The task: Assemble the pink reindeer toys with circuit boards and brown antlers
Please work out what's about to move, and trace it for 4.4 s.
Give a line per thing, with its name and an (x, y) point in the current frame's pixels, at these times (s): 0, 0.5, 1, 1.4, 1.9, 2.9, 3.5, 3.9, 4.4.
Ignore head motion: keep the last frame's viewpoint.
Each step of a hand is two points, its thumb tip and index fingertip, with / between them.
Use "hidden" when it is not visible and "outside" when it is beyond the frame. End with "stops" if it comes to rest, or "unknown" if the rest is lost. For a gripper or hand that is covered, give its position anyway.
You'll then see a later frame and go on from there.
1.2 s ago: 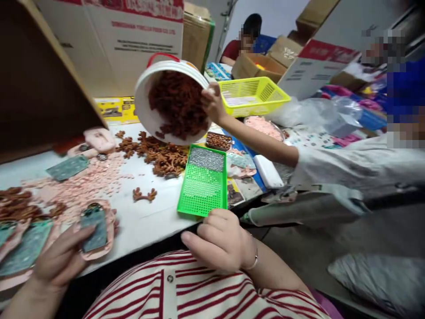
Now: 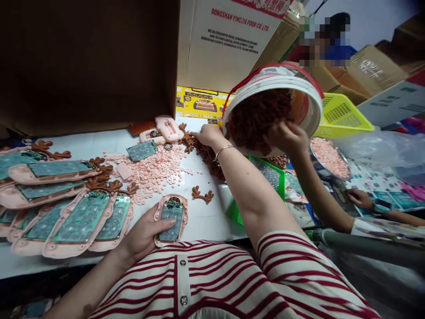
pink toy shell with fitted circuit board: (171, 220) (170, 224) (166, 235) (163, 241) (161, 240) (184, 306) (187, 307) outside outside
white bucket of brown antlers: (272, 110) (283, 118) (288, 153) stops
brown antler piece: hidden hidden (209, 207) (207, 216) (194, 211) (212, 230) (199, 247) (204, 250) (209, 260)
left hand: (178, 220)/(179, 206) (178, 224)/(179, 206) (175, 233)/(175, 211) (172, 237)/(173, 213) (171, 237)/(172, 215) (199, 305)/(195, 263) (203, 300)/(198, 271) outside/(203, 282) outside/(205, 289)
right hand: (192, 132)/(201, 131) (224, 125)/(220, 136) (216, 208)/(213, 197) (207, 221)/(204, 216) (201, 219)/(205, 217) (221, 261)/(219, 239) (208, 272)/(208, 257) (212, 280)/(211, 263) (220, 284)/(212, 253)

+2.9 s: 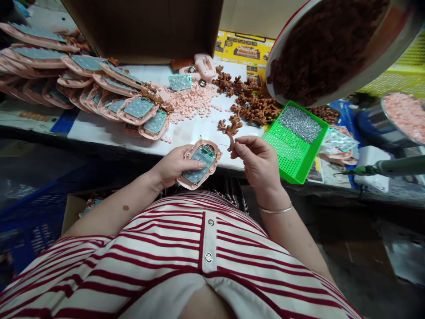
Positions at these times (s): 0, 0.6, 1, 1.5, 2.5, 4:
pink toy shell with fitted circuit board: (200, 164) (201, 169) (201, 172) (203, 176) (205, 179) (178, 174)
brown antler piece: (230, 136) (217, 149) (219, 149) (223, 156) (219, 161) (190, 152)
left hand: (211, 167)/(212, 156) (214, 172)/(213, 163) (214, 177)/(216, 169) (216, 185)/(216, 176) (216, 188)/(214, 178) (179, 181)/(182, 168)
right hand: (235, 145)/(236, 142) (221, 156)/(223, 154) (224, 159)/(225, 158) (230, 159)/(228, 151) (217, 160)/(219, 156) (211, 158)/(212, 155)

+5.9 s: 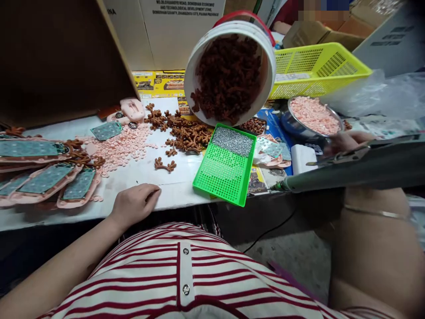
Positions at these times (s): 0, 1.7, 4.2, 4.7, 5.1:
right hand: (325, 131)/(311, 141) (306, 80)/(302, 101) unknown

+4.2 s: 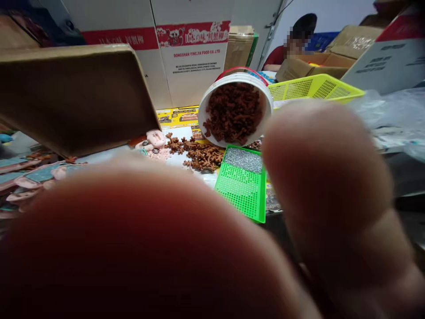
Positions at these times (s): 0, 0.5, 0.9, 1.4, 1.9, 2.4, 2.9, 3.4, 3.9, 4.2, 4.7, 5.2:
pink toy back shell: (156, 138) (156, 138) (156, 138) (156, 138) (155, 135) (153, 133) (128, 116) (120, 158) (120, 185) (124, 187) (141, 218) (151, 231)
green circuit board with brown back: (135, 143) (135, 143) (135, 143) (135, 143) (135, 143) (135, 143) (133, 159) hidden hidden hidden hidden hidden
small round black speaker: hidden hidden hidden hidden hidden hidden hidden (144, 194) (156, 211) (157, 211) (177, 209) (156, 213)

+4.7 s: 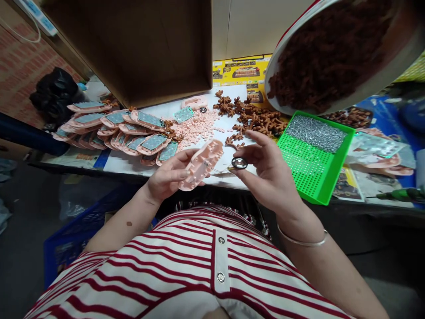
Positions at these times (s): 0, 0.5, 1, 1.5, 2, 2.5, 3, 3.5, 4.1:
pink toy back shell: (201, 165) (208, 177) (207, 176) (208, 175) (206, 175) (208, 174) (207, 175) (198, 172) (202, 184)
green circuit board with brown back: hidden hidden hidden hidden hidden hidden hidden (214, 191) (232, 169)
small round black speaker: (239, 163) (219, 162) (217, 160) (222, 161) (218, 159) (221, 160) (218, 162) (202, 156) (209, 170)
left hand: (190, 174)/(202, 152) (196, 184)/(215, 168) (196, 182)/(215, 164) (198, 186)/(216, 162) (195, 182)/(215, 162) (199, 184)/(215, 161) (198, 188)/(211, 162) (207, 154)/(210, 157) (216, 168)/(213, 173)
right hand: (229, 168)/(240, 136) (221, 168)/(218, 160) (221, 167)/(216, 159) (225, 164)/(227, 165) (223, 164)/(219, 159) (222, 164)/(223, 161) (218, 166)/(222, 156) (212, 191)/(210, 163) (239, 164)/(234, 158)

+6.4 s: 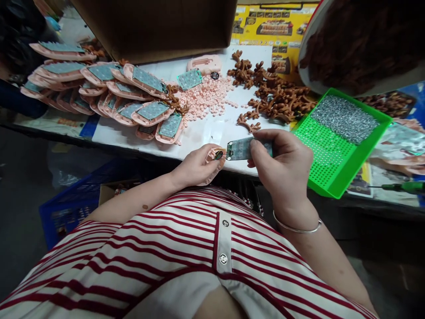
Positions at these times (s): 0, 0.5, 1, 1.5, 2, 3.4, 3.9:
pink toy back shell: (215, 161) (211, 169) (212, 171) (211, 171) (212, 171) (210, 164) (210, 166)
green circuit board with brown back: (248, 149) (241, 144) (236, 149) (232, 148) (229, 153) (213, 165) (210, 167)
small round black speaker: (218, 155) (215, 154) (216, 156) (214, 154) (215, 156) (210, 147) (211, 148)
left hand: (219, 162)/(223, 152) (220, 161)/(223, 155) (219, 166)/(222, 160) (223, 160)/(223, 163) (221, 164)/(223, 161) (210, 155)/(217, 147) (217, 160)/(222, 150)
right hand: (251, 143)/(251, 136) (236, 158)/(244, 131) (234, 154)/(240, 140) (233, 149)/(231, 148) (235, 158)/(228, 155) (213, 179)/(209, 171) (203, 185)/(211, 149)

